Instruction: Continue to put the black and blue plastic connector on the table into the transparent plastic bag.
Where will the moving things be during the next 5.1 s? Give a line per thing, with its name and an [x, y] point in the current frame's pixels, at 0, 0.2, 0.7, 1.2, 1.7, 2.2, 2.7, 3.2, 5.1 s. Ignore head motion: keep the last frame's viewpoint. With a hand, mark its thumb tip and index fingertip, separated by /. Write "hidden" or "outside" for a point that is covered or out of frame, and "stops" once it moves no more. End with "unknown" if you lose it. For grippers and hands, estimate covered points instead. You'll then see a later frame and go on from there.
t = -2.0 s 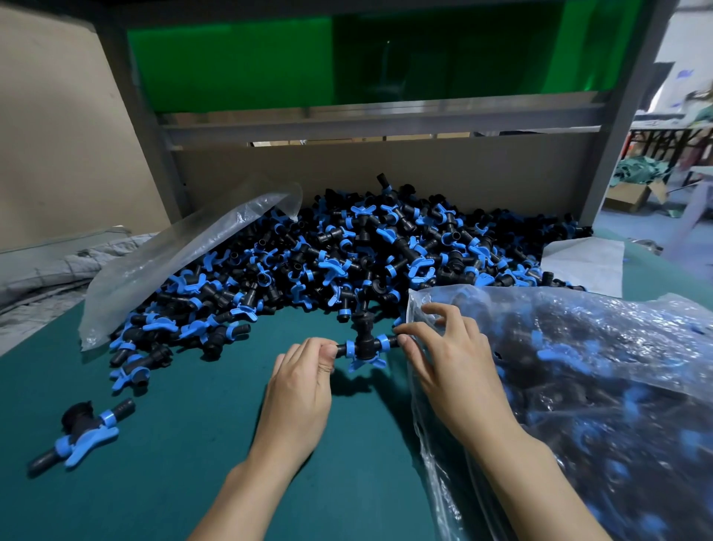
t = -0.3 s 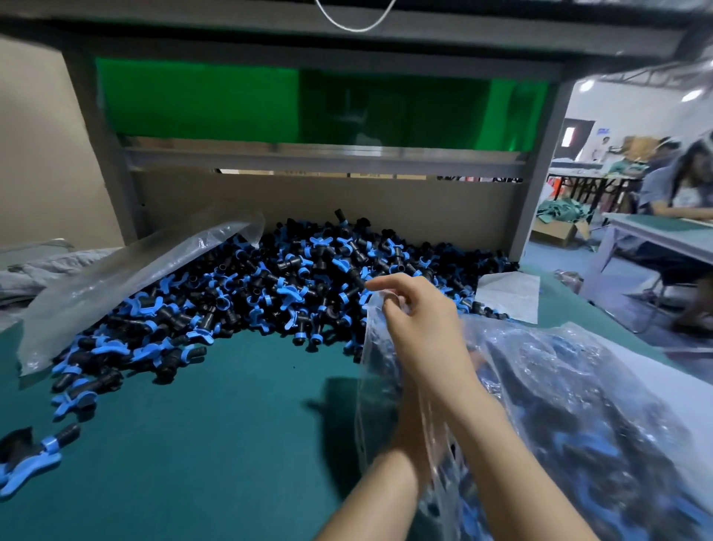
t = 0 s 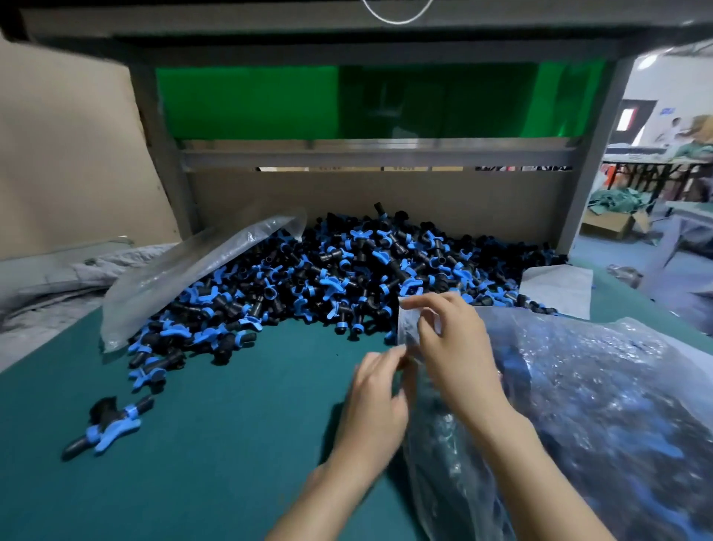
transparent plastic bag of connectors: [568, 424] [528, 414] [510, 402] [510, 402] [510, 402] [510, 402] [510, 402] [510, 402] [557, 417]
black and blue plastic connector: [226, 345] [226, 345] [228, 342] [353, 359] [354, 360] [360, 358] [366, 357] [366, 357] hidden
left hand: [402, 372]/[407, 353] [267, 379]/[253, 359] [234, 351]/[213, 350] [351, 372]/[342, 355] [351, 375]/[342, 357] [335, 367]/[339, 349] [335, 364]/[341, 358] [337, 363]/[341, 360] [417, 384]/[428, 381]
right hand: [426, 319]/[398, 306] [413, 353]/[397, 342] [413, 368]/[405, 354] [383, 377]/[386, 350] [382, 373]/[386, 359] [395, 365]/[396, 352] [399, 364]/[400, 356] [399, 365]/[401, 355] [428, 322]/[404, 299]

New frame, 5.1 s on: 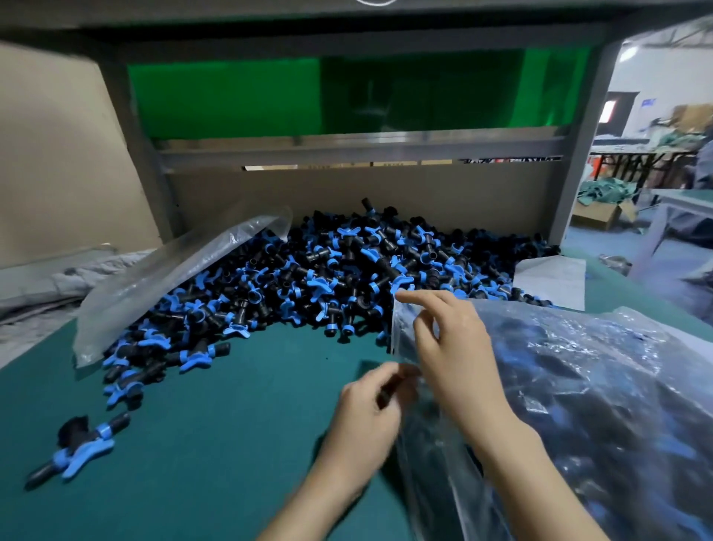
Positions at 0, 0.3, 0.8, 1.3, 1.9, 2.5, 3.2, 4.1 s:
transparent plastic bag of connectors: [563, 418] [541, 409] stops
black and blue plastic connector: [348, 321] [348, 321] [338, 312] [360, 355] [358, 366] [343, 363] [338, 371] [374, 365]
left hand: [411, 387]/[423, 383] [347, 345]/[335, 341] [328, 326]/[327, 322] [333, 375]/[348, 382] [333, 377]/[335, 368] [323, 370]/[336, 368] [329, 378]/[346, 394] [357, 372]/[357, 353]
right hand: [421, 320]/[395, 297] [420, 364]/[399, 341] [415, 362]/[404, 345] [391, 354]/[393, 326] [390, 370]/[394, 355] [378, 362]/[383, 347] [348, 378]/[364, 361] [380, 385]/[387, 354]

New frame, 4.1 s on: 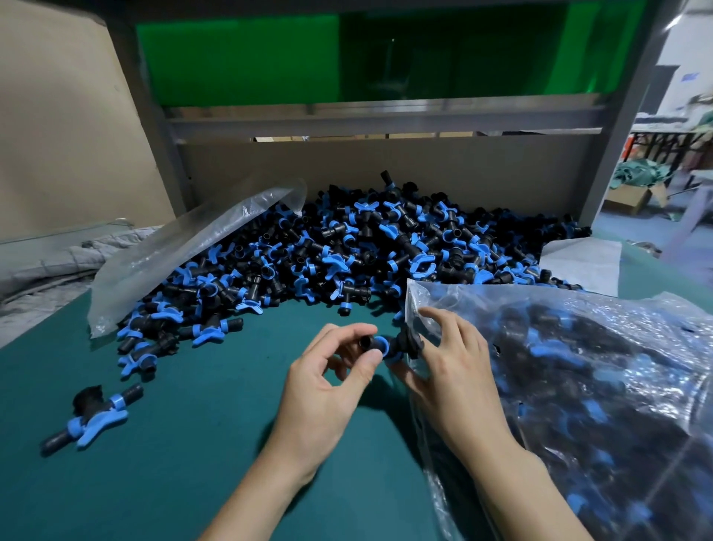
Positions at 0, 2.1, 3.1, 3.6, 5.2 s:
black and blue plastic connector: [348, 297] [348, 297] [349, 317] [380, 336] [369, 328]
left hand: [377, 353]/[378, 332] [348, 339]/[359, 331] [316, 323]/[332, 341] [342, 332]/[352, 344] [335, 335]/[345, 352]
right hand: [398, 366]/[407, 335] [428, 324]/[410, 316] [427, 335]/[417, 319] [410, 340]/[410, 327] [440, 349]/[416, 319]

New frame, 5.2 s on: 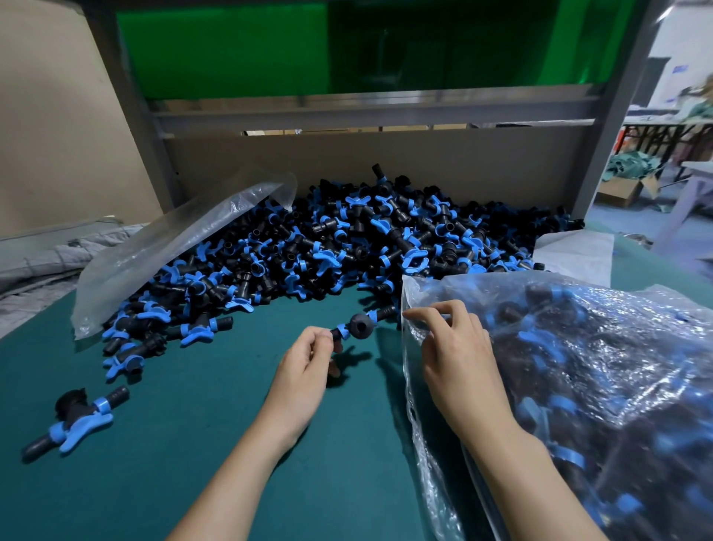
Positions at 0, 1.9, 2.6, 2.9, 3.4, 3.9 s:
transparent plastic bag of connectors: [568, 393] [629, 419] [564, 381] stops
black and blue plastic connector: [379, 298] [379, 298] [384, 288] [374, 290] [366, 324] [365, 326]
left hand: [326, 332]/[337, 350] [433, 384]/[436, 382] [382, 292]/[375, 280] [348, 300]/[347, 291] [337, 333]/[344, 323] [343, 336]/[351, 331]
right hand: [433, 345]/[408, 315] [435, 281]/[409, 262] [429, 329]/[412, 317] [428, 332]/[413, 318] [404, 329]/[401, 302] [392, 333]/[394, 324]

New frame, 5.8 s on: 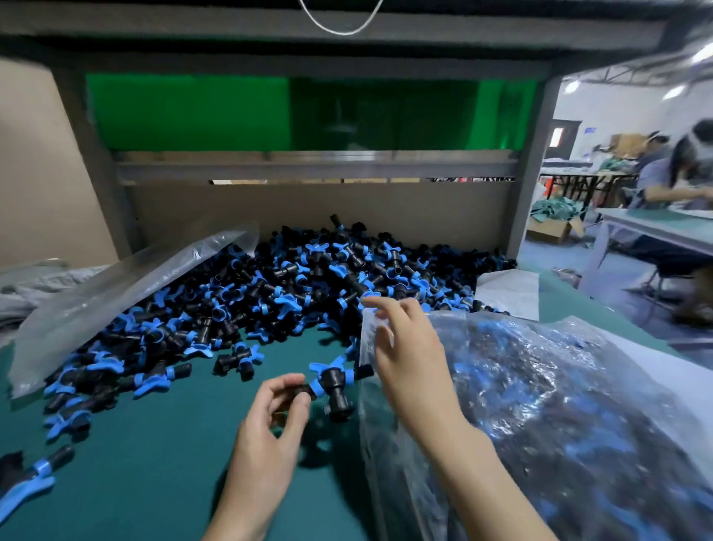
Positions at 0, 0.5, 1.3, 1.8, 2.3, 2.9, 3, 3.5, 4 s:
transparent plastic bag of connectors: [535, 424] [569, 440] [508, 424] [493, 414] [493, 414] [493, 414] [493, 414] [493, 414] [505, 415]
black and blue plastic connector: [239, 360] [239, 360] [239, 360] [240, 359] [273, 369] [319, 376] [320, 378] [322, 378] [302, 370]
right hand: [383, 333]/[360, 298] [384, 278]/[360, 261] [364, 350]/[346, 331] [367, 377]/[361, 366] [348, 375]/[350, 363] [352, 370]/[351, 371] [355, 369]/[356, 374] [356, 368]/[359, 376] [372, 388]/[359, 341]

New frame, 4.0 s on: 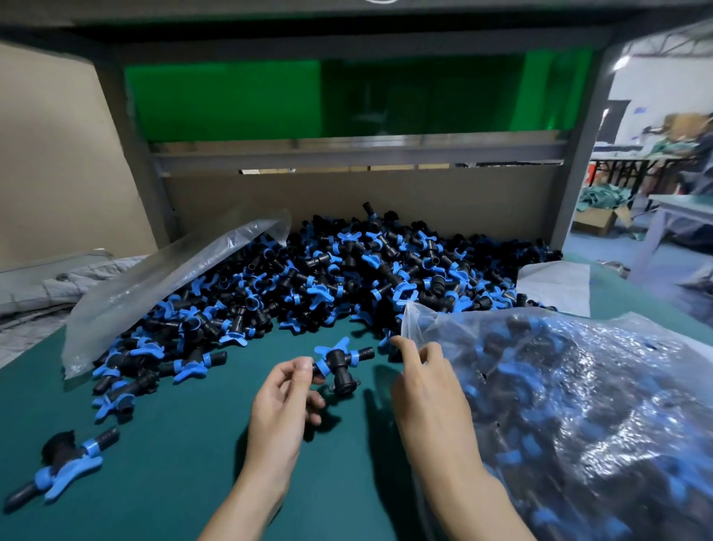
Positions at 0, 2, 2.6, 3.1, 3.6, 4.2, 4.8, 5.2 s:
transparent plastic bag of connectors: [563, 422] [596, 426] [567, 409] [574, 407] [557, 414] stops
black and blue plastic connector: hidden hidden [368, 303] [369, 282] [366, 349] [367, 363] stops
left hand: [308, 364]/[316, 370] [414, 378]/[417, 379] [376, 310]/[365, 296] [350, 304]/[354, 296] [340, 375]/[345, 353] [345, 384]/[344, 373] stops
right hand: [410, 384]/[396, 334] [423, 301]/[423, 316] [432, 331]/[429, 338] [433, 331]/[432, 308] [411, 355]/[400, 317] [402, 368]/[398, 351] stops

